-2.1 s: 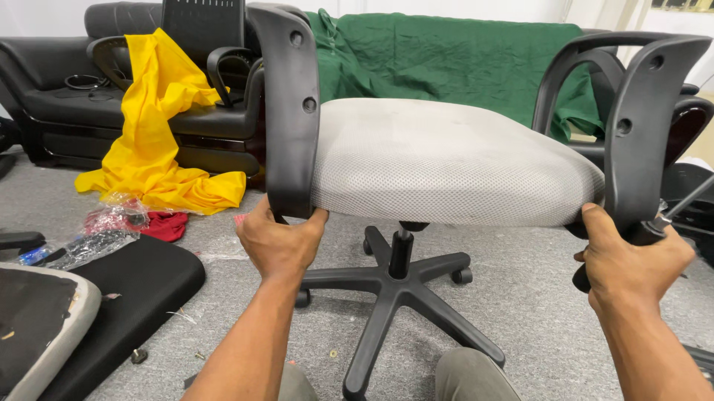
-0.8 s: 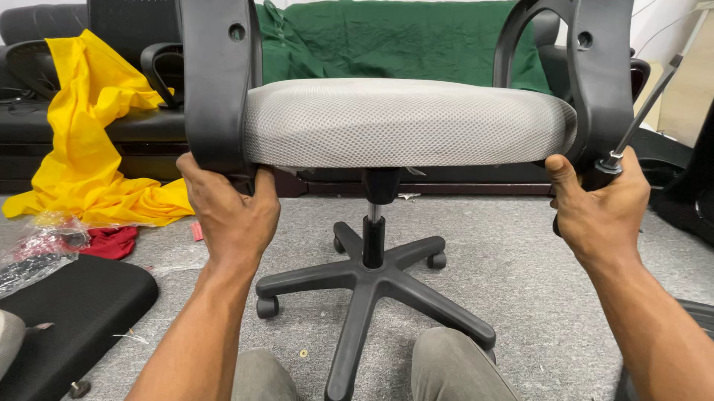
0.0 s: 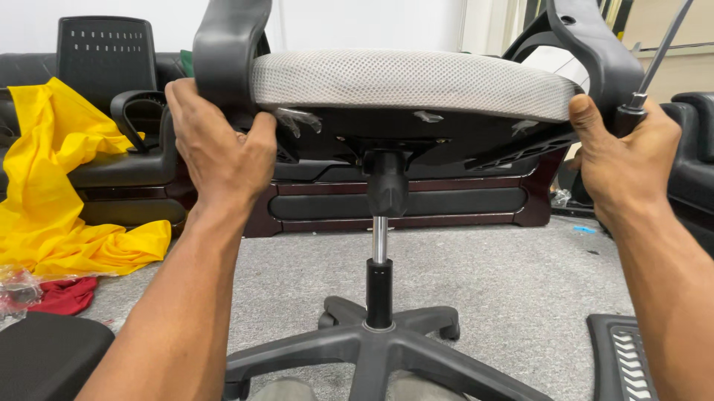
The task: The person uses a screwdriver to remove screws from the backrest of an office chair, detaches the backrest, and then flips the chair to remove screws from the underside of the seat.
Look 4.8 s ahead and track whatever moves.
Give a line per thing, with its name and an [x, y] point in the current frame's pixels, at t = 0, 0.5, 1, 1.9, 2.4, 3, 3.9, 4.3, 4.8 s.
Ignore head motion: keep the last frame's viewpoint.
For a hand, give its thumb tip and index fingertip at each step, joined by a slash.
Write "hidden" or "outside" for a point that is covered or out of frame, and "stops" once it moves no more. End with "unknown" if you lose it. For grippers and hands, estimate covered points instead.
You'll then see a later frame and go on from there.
office chair with grey seat and wheeled base: [387, 162] [389, 150] [384, 158] [382, 197] [382, 192] [380, 202] [381, 227] [383, 234] [374, 240]
black-handled screwdriver: [636, 105] [630, 72] [611, 76] [415, 307] [433, 319] [429, 291] [434, 264] [436, 260] [450, 212]
left hand: [257, 114]/[209, 90] [272, 73]/[231, 59] [403, 299]/[353, 269] [391, 333]/[378, 335] [391, 326]/[365, 306] [376, 276]/[382, 282] [375, 217]/[391, 235] [372, 208]/[392, 224] [346, 215]/[355, 223]
right hand: [574, 100]/[585, 109] [570, 72]/[584, 80] [551, 80]/[562, 84] [404, 319]/[421, 319] [425, 365]/[450, 331] [421, 335]/[446, 297] [420, 302]/[418, 277] [419, 280]/[439, 269] [437, 213]/[451, 228]

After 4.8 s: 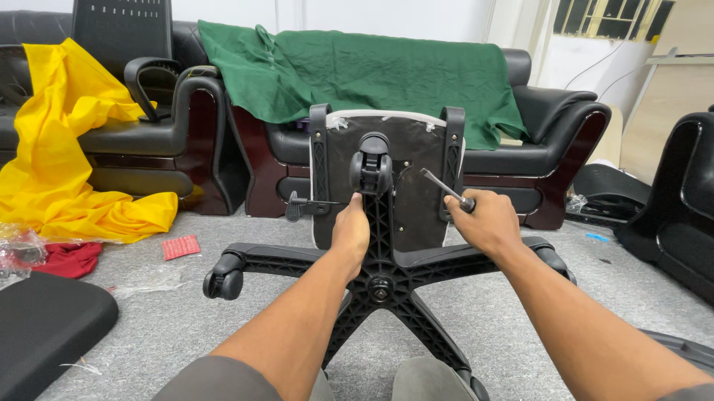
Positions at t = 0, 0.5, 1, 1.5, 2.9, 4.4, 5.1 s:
office chair with grey seat and wheeled base: [382, 223] [386, 221] [393, 222] [392, 224] [375, 217] [381, 214] [382, 205]
black-handled screwdriver: [460, 199] [474, 227] [473, 225] [469, 247] [435, 213] [459, 211] [462, 192]
left hand: [355, 196]/[362, 205] [368, 207]/[381, 212] [374, 219]/[381, 230] [394, 283]/[372, 298] [390, 267]/[340, 271] [380, 252]/[308, 265] [366, 216]/[316, 217]
right hand: [447, 199]/[459, 216] [451, 238]/[462, 249] [477, 246]/[481, 244] [468, 279]/[482, 249] [445, 248]/[456, 217] [462, 249]/[469, 220] [462, 231]/[476, 203]

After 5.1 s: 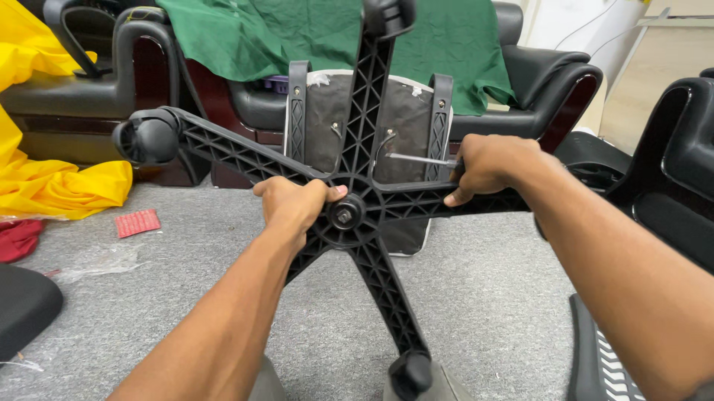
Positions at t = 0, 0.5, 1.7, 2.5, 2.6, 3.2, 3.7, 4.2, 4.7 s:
office chair with grey seat and wheeled base: [357, 178] [328, 195] [320, 219] [317, 217] [317, 220] [331, 204] stops
black-handled screwdriver: [448, 163] [380, 232] [330, 300] [352, 281] [357, 280] [407, 237] [431, 217] [437, 187] [436, 159]
left hand: [338, 191]/[279, 193] [266, 223]/[214, 215] [224, 293]/[224, 289] [226, 297]/[201, 299] [231, 294]/[198, 313] [343, 255]/[323, 258] [375, 226]/[360, 214] [391, 231]/[378, 232] [434, 181]/[413, 192]
right hand: [447, 208]/[464, 176] [379, 278]/[406, 239] [343, 350]/[371, 316] [327, 331]/[359, 303] [331, 318]/[361, 309] [399, 240]/[392, 244] [425, 217]/[417, 221] [437, 182]/[423, 195] [440, 147]/[428, 159]

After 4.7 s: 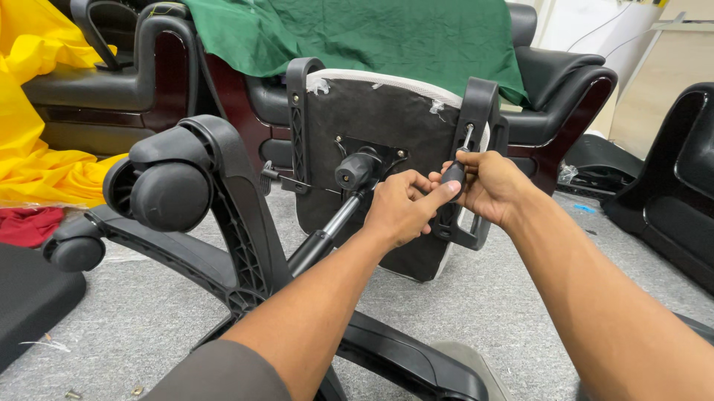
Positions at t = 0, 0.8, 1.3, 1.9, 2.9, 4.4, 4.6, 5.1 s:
office chair with grey seat and wheeled base: [351, 206] [351, 206] [356, 199] [362, 196] [365, 195] [359, 195] stops
black-handled screwdriver: [459, 164] [465, 167] [462, 159] [464, 157] [460, 154] [452, 149] stops
left hand: [457, 188]/[432, 198] [478, 193]/[458, 177] [470, 185]/[444, 188] [471, 175]/[447, 178] [464, 164]/[454, 171] [452, 167]/[443, 160] stops
right hand: [463, 152]/[449, 164] [466, 146]/[459, 159] [475, 142]/[482, 130] [457, 155]/[484, 133] [449, 166]/[478, 142] [452, 161]/[480, 136] stops

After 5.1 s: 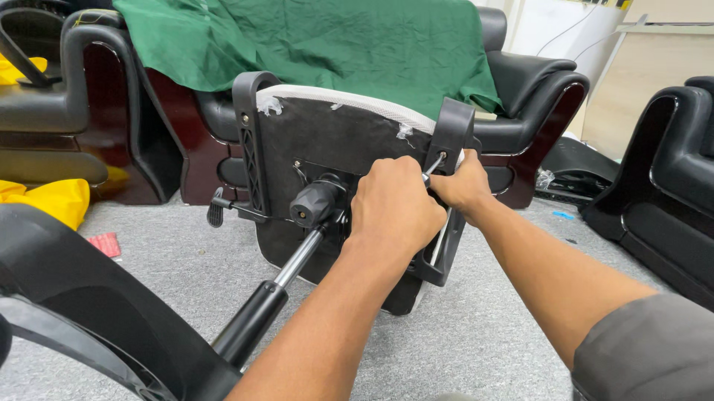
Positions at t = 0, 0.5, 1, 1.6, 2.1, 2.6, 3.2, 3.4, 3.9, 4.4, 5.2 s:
black-handled screwdriver: [424, 178] [423, 182] [418, 190] [430, 175] [429, 180] [428, 179] [438, 168] [425, 175] [429, 183] [436, 166] [426, 181]
left hand: [424, 203]/[411, 195] [423, 197]/[407, 197] [410, 185]/[417, 203] [428, 199]/[419, 196] [423, 189]/[416, 199] [427, 192]/[414, 189] [438, 202]/[432, 183] [423, 186]/[418, 182] [423, 205]/[410, 194] [440, 190]/[434, 185] [418, 201]/[413, 194]

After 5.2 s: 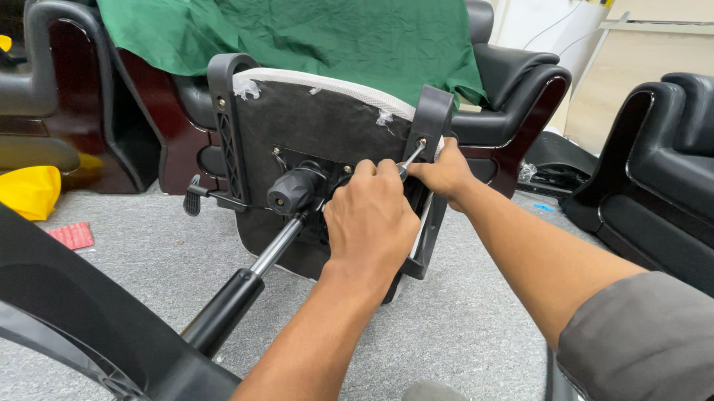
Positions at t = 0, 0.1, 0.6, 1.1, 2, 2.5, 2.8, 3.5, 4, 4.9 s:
left hand: [395, 190]/[390, 183] [402, 186]/[394, 180] [390, 173]/[383, 175] [407, 181]/[393, 176] [404, 189]/[382, 172] [402, 186]/[393, 176] [399, 182]/[391, 173] [400, 183]/[392, 174] [401, 183]/[393, 173] [396, 177]/[379, 163]

